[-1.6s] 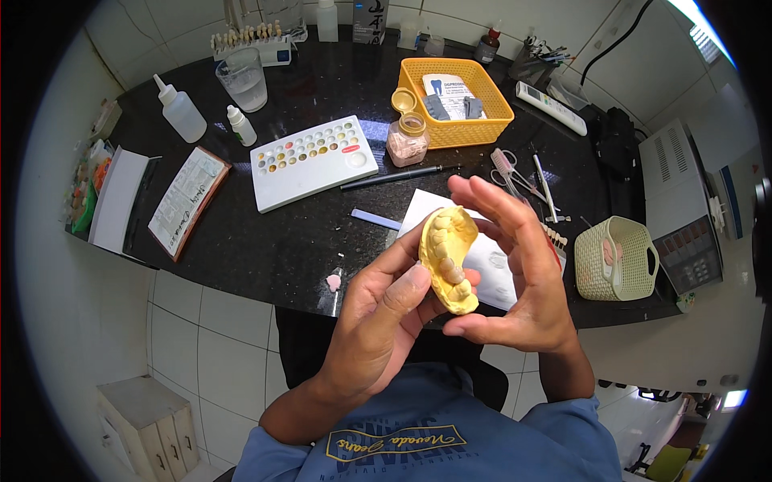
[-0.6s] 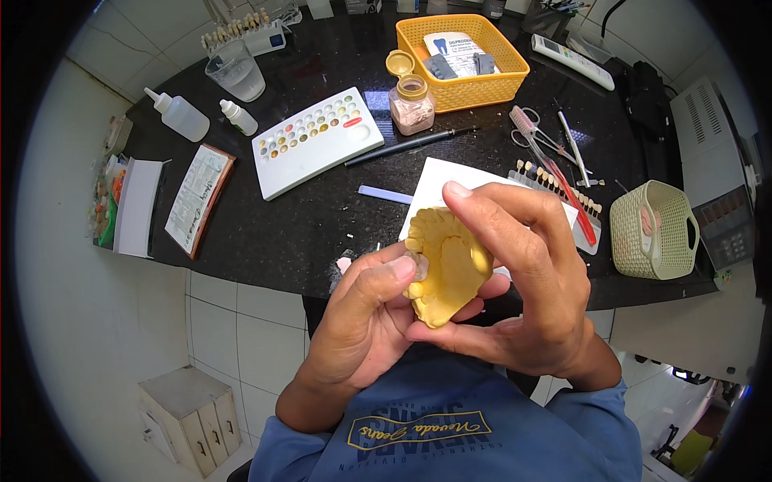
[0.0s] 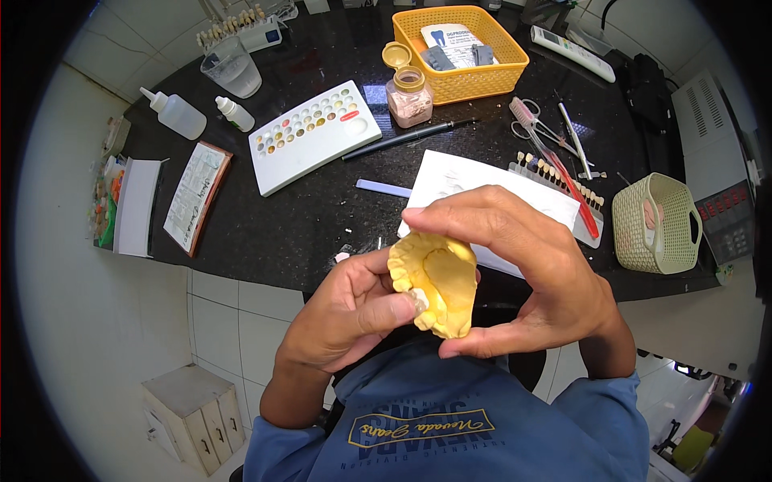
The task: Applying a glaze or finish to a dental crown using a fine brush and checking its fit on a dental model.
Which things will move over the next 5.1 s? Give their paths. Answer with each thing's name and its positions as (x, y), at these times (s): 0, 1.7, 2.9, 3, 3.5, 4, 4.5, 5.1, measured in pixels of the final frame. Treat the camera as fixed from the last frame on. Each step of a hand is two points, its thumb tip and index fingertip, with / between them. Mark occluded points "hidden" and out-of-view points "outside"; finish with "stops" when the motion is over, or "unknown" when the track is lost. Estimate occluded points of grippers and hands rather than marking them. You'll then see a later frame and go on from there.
yellow dental model: (437, 281) (405, 268) (407, 265) (408, 265) (406, 251) (436, 272) (442, 283) (451, 269)
small ivory dental crown: (417, 300) hidden hidden hidden (407, 272) (413, 287) (414, 295) (419, 284)
smudged white paper tissue: (482, 196) (440, 223) (443, 217) (443, 218) (530, 191) (483, 184) stops
left hand: (415, 302)/(441, 252) (414, 287)/(370, 221) (421, 278)/(369, 216) (417, 279)/(366, 215) (418, 283)/(376, 226) (412, 298)/(412, 226) (406, 305)/(412, 239) (404, 289)/(417, 226)
right hand: (452, 351)/(423, 219) (454, 289)/(431, 246) (443, 290)/(426, 261) (444, 288)/(426, 260) (567, 119)/(571, 94) (440, 360)/(422, 201) (440, 370)/(436, 210) (447, 363)/(460, 195)

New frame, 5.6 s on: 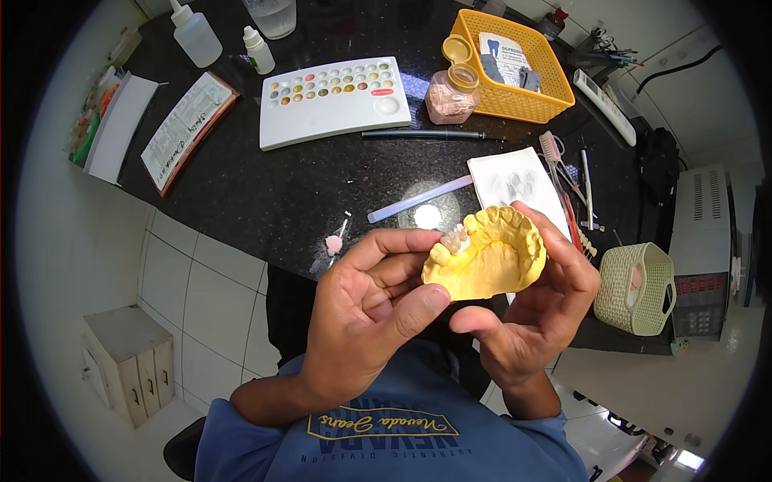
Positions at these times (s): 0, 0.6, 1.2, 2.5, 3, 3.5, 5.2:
yellow dental model: (487, 255) (490, 278) (494, 280) (473, 319) (470, 316) (468, 314) hidden
small ivory dental crown: (455, 240) (469, 253) (473, 254) (476, 288) (472, 285) (471, 285) hidden
left hand: (444, 294)/(430, 230) (418, 281)/(421, 252) (419, 281)/(427, 253) (449, 315)/(443, 253) (446, 314)/(437, 247) (438, 306)/(440, 251) unknown
right hand: (444, 322)/(553, 236) (452, 346)/(566, 260) (454, 345)/(569, 261) (481, 294)/(484, 252) (478, 290)/(480, 258) (477, 289)/(479, 256) unknown

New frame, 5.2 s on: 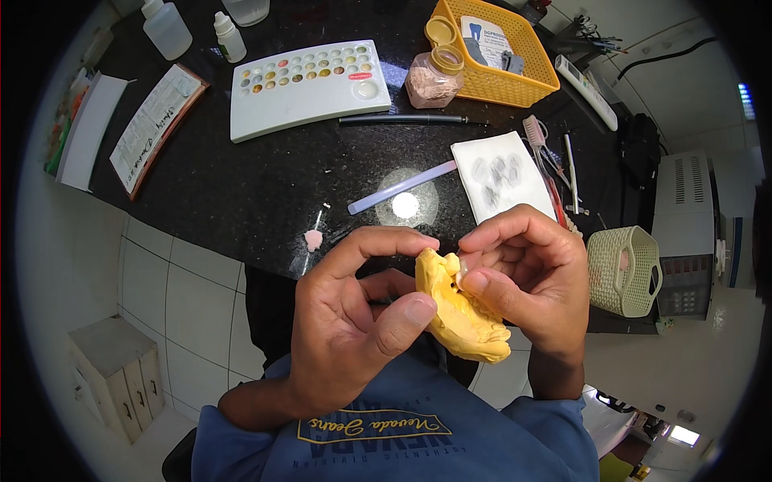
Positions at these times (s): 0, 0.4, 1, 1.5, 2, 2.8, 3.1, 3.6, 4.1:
yellow dental model: hidden hidden (461, 256) (473, 239) (466, 233) stops
small ivory dental crown: hidden (465, 269) (535, 263) (532, 268) (526, 273) (456, 274) (447, 280) (440, 277) (420, 279)

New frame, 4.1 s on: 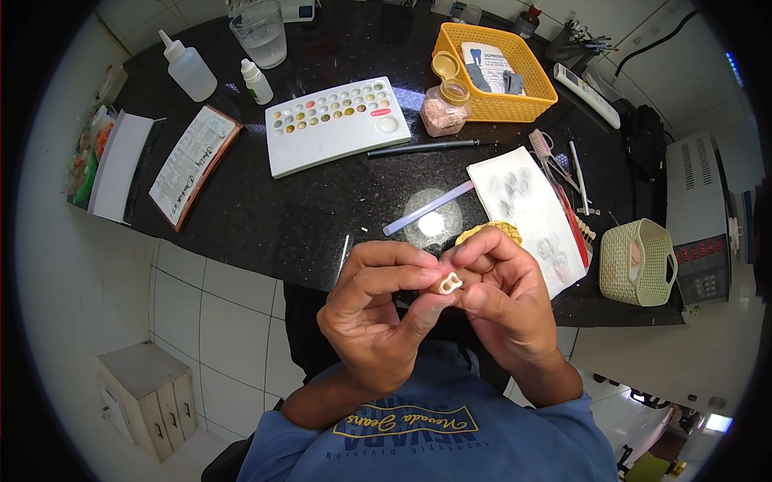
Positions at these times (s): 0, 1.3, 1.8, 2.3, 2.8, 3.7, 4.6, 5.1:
small ivory dental crown: (449, 283) (334, 316) (335, 322) (336, 333) (326, 320) (339, 315) stops
black fine-tipped brush: (432, 146) (432, 301) (421, 292) (428, 293) (425, 292) (375, 326) stops
left hand: (447, 293)/(431, 276) (320, 323)/(329, 308) (321, 330)/(332, 314) (323, 340)/(329, 320) (317, 328)/(316, 307) (327, 324)/(328, 304) stops
right hand: (473, 289)/(467, 249) (414, 292)/(422, 275) (406, 293)/(420, 277) (408, 296)/(421, 280) (412, 295)/(423, 276) (385, 346)/(397, 326) unknown

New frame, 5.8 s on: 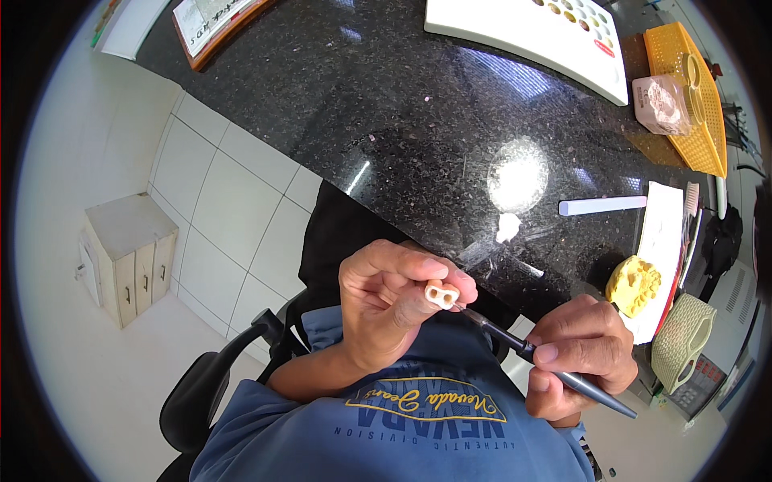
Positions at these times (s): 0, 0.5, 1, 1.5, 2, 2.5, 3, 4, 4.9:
small ivory dental crown: (442, 294) (442, 294) (431, 294) (431, 303) (430, 303) (441, 299) (443, 299) (439, 295) (382, 272)
black fine-tipped brush: (544, 360) (541, 360) (563, 336) (567, 332) (566, 333) (568, 354) (532, 370) (590, 347) hidden
left hand: (433, 301)/(428, 268) (434, 300)/(428, 268) (424, 298)/(420, 268) (423, 310)/(415, 276) (421, 307)/(414, 275) (431, 302)/(427, 271) (435, 301)/(429, 272) (433, 302)/(430, 274) (377, 275)/(378, 248)
right hand: (520, 366)/(541, 353) (518, 368)/(538, 354) (536, 315)/(570, 310) (534, 311)/(569, 303) (533, 310)/(569, 303) (538, 361)/(578, 346) (503, 372)/(536, 362) (569, 379)/(603, 353) unknown

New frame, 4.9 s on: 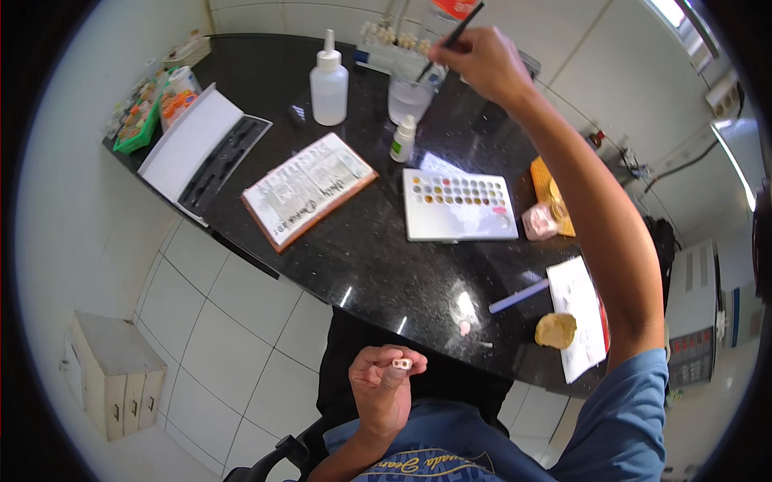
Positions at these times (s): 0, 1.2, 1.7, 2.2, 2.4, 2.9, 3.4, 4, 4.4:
small ivory dental crown: (402, 364) (450, 374) (456, 376) (457, 377) (457, 377) (457, 377) (455, 377) (441, 376) (437, 373)
black fine-tipped brush: (450, 41) (526, 393) (521, 391) (521, 392) (521, 394) (521, 394) (526, 390) (514, 364) (517, 364)
left hand: (400, 365)/(396, 352) (446, 378)/(442, 362) (449, 378)/(448, 366) (450, 379)/(450, 368) unknown
right hand: (436, 52)/(445, 49) (513, 401)/(525, 387) (507, 400)/(522, 386) (507, 401)/(520, 389) (508, 402)/(520, 390) (508, 403)/(521, 388) (517, 397)/(527, 384) (492, 360)/(505, 345) (495, 360)/(507, 346)

